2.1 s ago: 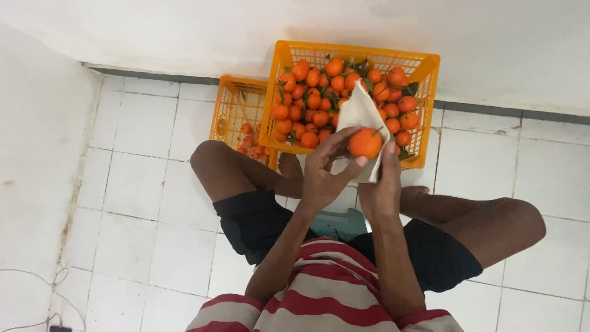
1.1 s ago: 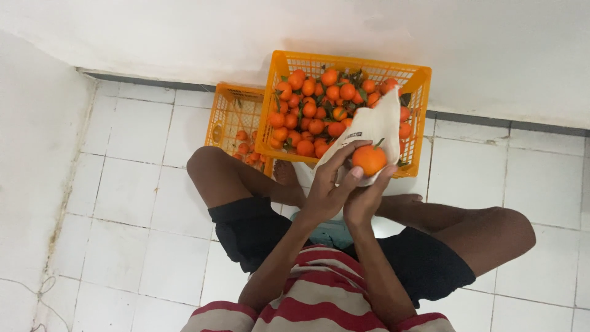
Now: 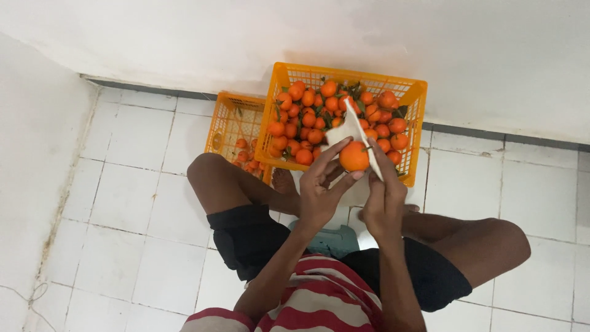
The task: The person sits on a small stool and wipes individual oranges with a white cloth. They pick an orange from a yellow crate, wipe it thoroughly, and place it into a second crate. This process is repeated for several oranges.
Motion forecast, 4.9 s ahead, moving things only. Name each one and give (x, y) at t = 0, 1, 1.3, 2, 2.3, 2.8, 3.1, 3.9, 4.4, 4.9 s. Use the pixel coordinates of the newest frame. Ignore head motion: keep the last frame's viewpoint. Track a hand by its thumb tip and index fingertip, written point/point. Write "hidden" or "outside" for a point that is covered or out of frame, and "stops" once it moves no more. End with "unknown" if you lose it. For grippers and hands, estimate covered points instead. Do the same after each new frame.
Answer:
orange: (355, 157) (340, 159) (333, 160) (332, 179) (329, 183) (334, 172) (323, 166) (321, 162) (321, 167) (327, 160)
white cloth with black lettering: (355, 136) (351, 152) (344, 152) (329, 155) (328, 157) (340, 159) (338, 157) (334, 156) (333, 154) (331, 144)
left hand: (364, 174)/(347, 139) (323, 156)/(338, 141) (314, 144)/(339, 135) (315, 152)/(334, 170) (317, 152)/(331, 175) (320, 152)/(336, 157) (307, 150)/(324, 158) (301, 146)/(326, 152) (298, 144)/(325, 156) (319, 150)/(332, 148)
right hand: (377, 173)/(371, 140) (362, 183)/(351, 153) (360, 182)/(344, 155) (355, 179)/(328, 159) (356, 186)/(326, 166) (353, 181)/(337, 150) (349, 189)/(336, 153) (344, 192)/(332, 157) (345, 181)/(331, 150) (348, 173)/(334, 143)

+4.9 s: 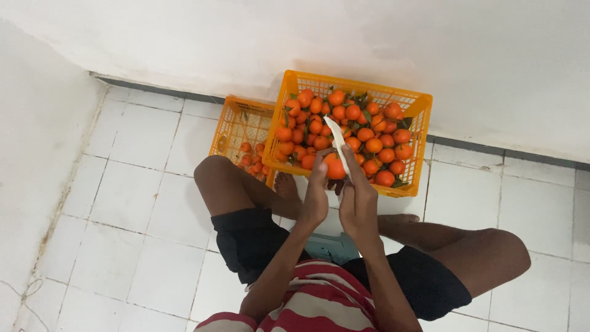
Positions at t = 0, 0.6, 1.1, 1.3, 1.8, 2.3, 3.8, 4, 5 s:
orange: (335, 166) (331, 155) (340, 167) (336, 160) (337, 171) (341, 177) (361, 173) (350, 164) (343, 166)
white cloth with black lettering: (340, 150) (344, 163) (350, 157) (348, 158) (345, 162) (340, 161) (369, 163) (364, 172) (356, 171)
left hand: (329, 156)/(340, 155) (335, 171)/(330, 141) (345, 186)/(338, 149) (344, 179)/(332, 144) (341, 191)/(334, 153) (344, 199)/(338, 160) (367, 190)/(355, 158) (356, 182)/(347, 148) (352, 184)/(347, 147)
right hand: (355, 179)/(344, 150) (358, 193)/(347, 156) (365, 185)/(353, 148) (362, 189)/(351, 150) (369, 187)/(345, 158) (365, 189)/(341, 159) (381, 185)/(372, 150) (371, 198)/(361, 164) (359, 187)/(353, 152)

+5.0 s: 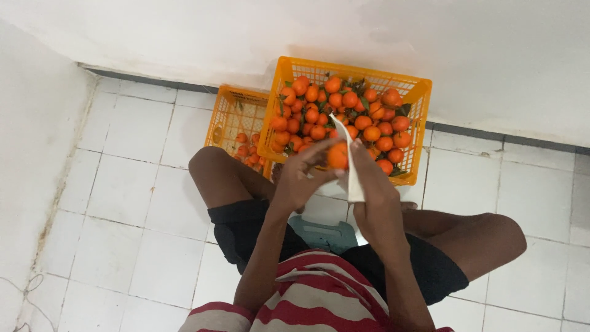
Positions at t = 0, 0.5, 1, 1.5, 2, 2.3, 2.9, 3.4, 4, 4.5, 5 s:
orange: (338, 157) (332, 154) (336, 155) (354, 164) (365, 172) (352, 155) (355, 176) (351, 166) (352, 157) (359, 158) (362, 160)
white cloth with black lettering: (352, 161) (349, 165) (351, 164) (354, 148) (351, 147) (358, 148) (351, 155) (355, 150) (365, 156) (361, 156) (357, 151)
left hand: (348, 175)/(343, 136) (343, 174)/(335, 131) (344, 177)/(333, 135) (362, 182)/(349, 147) (368, 189)/(365, 150) (357, 173)/(343, 136) (353, 192)/(354, 157) (352, 183)/(348, 146) (357, 176)/(346, 138) (367, 177)/(352, 144) (372, 178)/(354, 135)
right hand: (356, 178)/(349, 141) (355, 184)/(343, 150) (362, 182)/(354, 149) (373, 161)/(374, 141) (397, 145)/(387, 147) (377, 173)/(374, 145) (382, 180)/(351, 149) (370, 182)/(356, 142) (375, 191)/(368, 148) (391, 174)/(385, 141) (393, 152)/(388, 135)

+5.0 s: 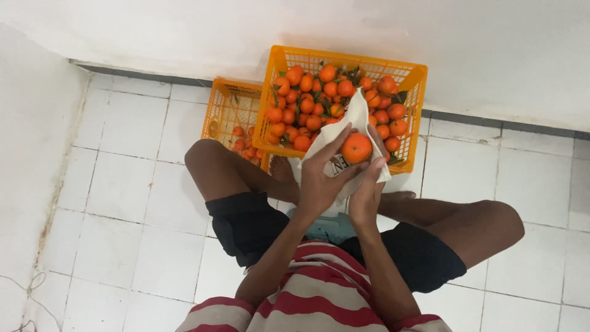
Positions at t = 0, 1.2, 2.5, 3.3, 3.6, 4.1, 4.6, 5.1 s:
orange: (357, 148) (360, 147) (355, 153) (369, 160) (356, 150) (357, 151) (365, 171) (359, 164)
white cloth with black lettering: (351, 138) (356, 135) (364, 150) (370, 146) (368, 149) (360, 152) (365, 145) (350, 142)
left hand: (367, 166)/(348, 122) (358, 166)/(351, 131) (353, 165)/(352, 133) (362, 169)/(368, 142) (351, 161)/(354, 132) (351, 163)/(353, 135) (357, 181)/(364, 151) (355, 178)/(360, 147)
right hand: (387, 137)/(383, 122) (391, 141)/(390, 119) (389, 161)/(379, 133) (397, 165)/(382, 131) (394, 178)/(375, 131) (393, 156)/(379, 129) (395, 173)/(396, 146) (388, 159)/(380, 134)

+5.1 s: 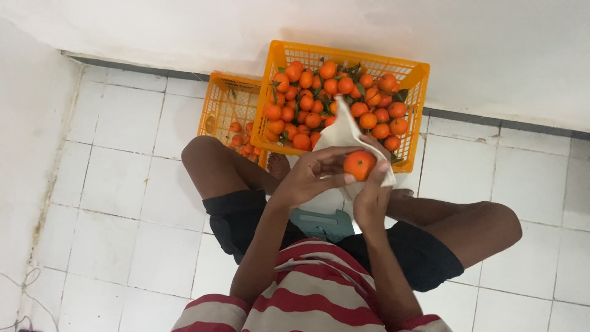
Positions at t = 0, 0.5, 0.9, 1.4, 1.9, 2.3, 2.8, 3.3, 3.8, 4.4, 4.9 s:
orange: (360, 165) (355, 151) (358, 158) (345, 155) (345, 154) (347, 155) (343, 145) (356, 174) (356, 164) (353, 148) (368, 157)
white cloth with black lettering: (350, 142) (353, 130) (360, 141) (355, 145) (352, 142) (352, 139) (357, 144) (350, 143) (348, 137) (353, 130) (357, 132)
left hand: (355, 179)/(360, 147) (350, 167)/(351, 132) (350, 166)/(356, 137) (341, 167)/(344, 138) (342, 165)/(345, 137) (344, 167)/(347, 139) (343, 160)/(342, 125) (354, 187)/(360, 156) (353, 182)/(351, 146) (358, 168)/(346, 135) (363, 175)/(355, 152)
right hand: (389, 160)/(380, 134) (379, 151)/(378, 128) (390, 173)/(377, 142) (381, 170)/(359, 140) (377, 165)/(349, 142) (375, 164)/(353, 131) (382, 185)/(358, 141) (393, 188)/(353, 145) (391, 157)/(367, 139) (389, 157)/(369, 136) (400, 150)/(378, 125)

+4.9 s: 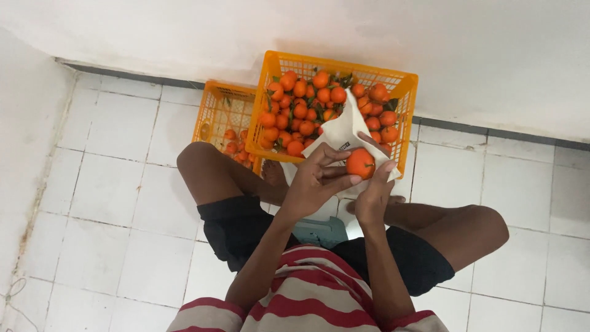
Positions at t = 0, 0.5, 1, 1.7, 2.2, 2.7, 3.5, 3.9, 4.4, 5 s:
orange: (360, 163) (351, 163) (354, 161) (345, 155) (350, 162) (351, 161) (347, 159) (344, 162) (341, 154) (356, 167)
white cloth with black lettering: (349, 139) (350, 141) (348, 136) (351, 142) (351, 145) (349, 144) (334, 158) (330, 165) (344, 141) (342, 148)
left hand: (356, 181)/(348, 159) (357, 178)/(348, 144) (355, 178)/(347, 150) (353, 174)/(340, 138) (359, 179)/(347, 144) (355, 173)/(350, 144) (355, 175)/(345, 143) (351, 178)/(344, 145) (349, 172)/(342, 141) (362, 185)/(357, 150)
right hand: (390, 157)/(370, 133) (392, 167)/(356, 127) (385, 161)/(368, 127) (388, 143)/(367, 131) (372, 181)/(367, 141) (381, 143)/(369, 140) (376, 142)/(341, 144) (368, 138)/(332, 140) (371, 168)/(358, 145) (382, 171)/(359, 137)

